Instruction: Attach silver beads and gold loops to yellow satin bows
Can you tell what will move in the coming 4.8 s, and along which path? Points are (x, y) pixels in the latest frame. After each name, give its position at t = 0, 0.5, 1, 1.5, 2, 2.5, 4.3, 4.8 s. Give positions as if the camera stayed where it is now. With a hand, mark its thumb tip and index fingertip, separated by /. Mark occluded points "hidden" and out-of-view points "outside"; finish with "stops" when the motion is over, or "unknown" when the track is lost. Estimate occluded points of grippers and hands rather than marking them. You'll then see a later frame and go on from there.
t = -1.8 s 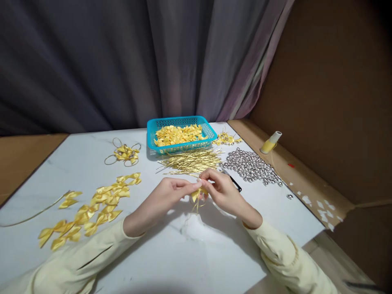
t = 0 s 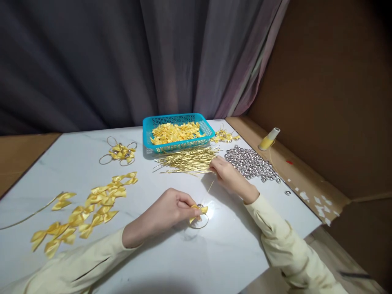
yellow satin bow with silver bead and gold loop: (198, 212) (199, 228) (201, 231) (201, 232) (200, 221) (200, 214) (200, 226) (198, 223)
left hand: (203, 212)/(199, 218) (202, 227)/(201, 234) (202, 232)/(202, 238) (202, 235)/(203, 240) (205, 224)/(203, 229) (202, 212)/(202, 223) (204, 225)/(204, 237) (202, 221)/(202, 232)
right hand: (217, 170)/(213, 175) (219, 163)/(215, 168) (220, 161)/(216, 167) (220, 161)/(216, 166) (221, 155)/(220, 160) (222, 153)/(222, 157) (223, 147)/(221, 153) (238, 159)/(243, 167)

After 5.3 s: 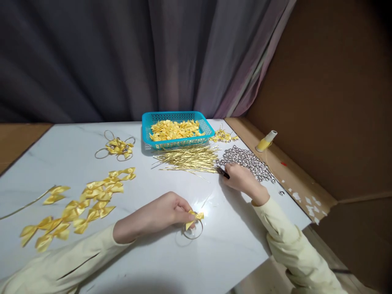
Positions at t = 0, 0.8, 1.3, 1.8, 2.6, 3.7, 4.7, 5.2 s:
yellow satin bow with silver bead and gold loop: (195, 218) (193, 213) (192, 216) (192, 224) (188, 202) (193, 192) (192, 195) (189, 193)
black thread snips: (224, 173) (242, 168) (215, 193) (215, 169) (223, 175) (215, 193) (212, 192) (211, 191)
left hand: (197, 217)/(195, 227) (196, 214)/(195, 217) (193, 218)/(196, 209) (193, 228)/(202, 216) (194, 194)/(196, 200) (186, 197)/(196, 197) (192, 191)/(197, 188) (191, 183)/(198, 181)
right hand: (226, 176)/(229, 176) (239, 159)/(235, 167) (210, 212)/(209, 195) (202, 183)/(202, 175) (220, 184)/(218, 179) (211, 199)/(225, 206) (203, 195)/(209, 204) (199, 194)/(210, 202)

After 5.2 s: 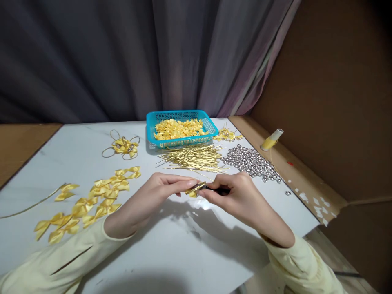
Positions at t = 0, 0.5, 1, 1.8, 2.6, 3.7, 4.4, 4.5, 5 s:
yellow satin bow with silver bead and gold loop: (194, 191) (193, 191) (199, 195) (198, 198) (189, 181) (182, 171) (180, 177) (180, 177) (182, 185)
black thread snips: (216, 189) (215, 188) (220, 189) (225, 190) (238, 204) stops
left hand: (196, 181)/(203, 179) (196, 182)/(203, 180) (196, 181)/(204, 181) (179, 176)/(179, 179) (187, 186)/(184, 177) (179, 176)/(185, 171) (179, 170)/(183, 176) (179, 169)/(183, 175) (180, 178)/(186, 186)
right hand: (204, 192)/(214, 201) (203, 191)/(212, 199) (204, 189)/(212, 198) (224, 192)/(230, 196) (194, 178)/(196, 178) (194, 178)/(185, 176) (192, 184)/(196, 174) (190, 187)/(196, 176) (201, 184)/(192, 191)

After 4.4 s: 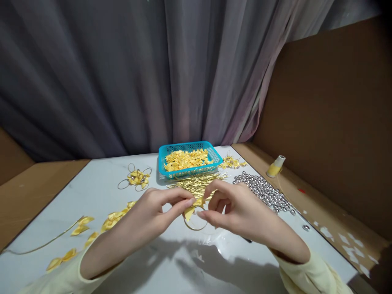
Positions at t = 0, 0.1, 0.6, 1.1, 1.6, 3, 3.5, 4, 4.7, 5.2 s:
yellow satin bow with silver bead and gold loop: (194, 209) (194, 209) (195, 217) (195, 216) (195, 222) (194, 188) (191, 194) (193, 197) (198, 197) (198, 197)
left hand: (193, 202)/(196, 207) (193, 202)/(196, 207) (193, 210)/(199, 218) (195, 208)/(199, 214) (195, 213)/(200, 220) (189, 188)/(194, 204) (188, 185)/(196, 198) (187, 181)/(193, 196) (197, 198)/(197, 212) (196, 197)/(194, 206)
right hand: (204, 216)/(207, 207) (203, 219)/(207, 209) (212, 216)/(204, 223) (208, 219)/(200, 216) (200, 227)/(205, 230) (205, 199)/(199, 189) (204, 197)/(193, 189) (201, 195)/(189, 191) (200, 208)/(201, 215) (207, 180)/(207, 202)

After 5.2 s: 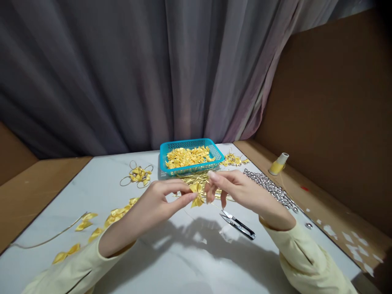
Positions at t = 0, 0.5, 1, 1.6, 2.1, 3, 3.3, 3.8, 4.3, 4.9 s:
yellow satin bow with silver bead and gold loop: (198, 194) (211, 189) (212, 203) (206, 192) (208, 190) (197, 198) (189, 203) (189, 197) (197, 192) (198, 196)
left hand: (197, 195)/(194, 203) (196, 200)/(203, 189) (204, 210)/(210, 196) (200, 194)/(203, 209) (200, 196)/(207, 201) (193, 208)/(192, 220) (182, 209)/(175, 219) (177, 202)/(186, 199) (187, 195)/(195, 197) (186, 194)/(191, 204)
right hand: (208, 177)/(208, 199) (214, 187)/(219, 196) (215, 180)/(221, 187) (208, 178)/(211, 181) (211, 172)/(212, 175) (207, 182)/(204, 170) (194, 214)/(188, 202) (200, 197)/(193, 197) (205, 192)/(201, 194) (211, 186)/(205, 186)

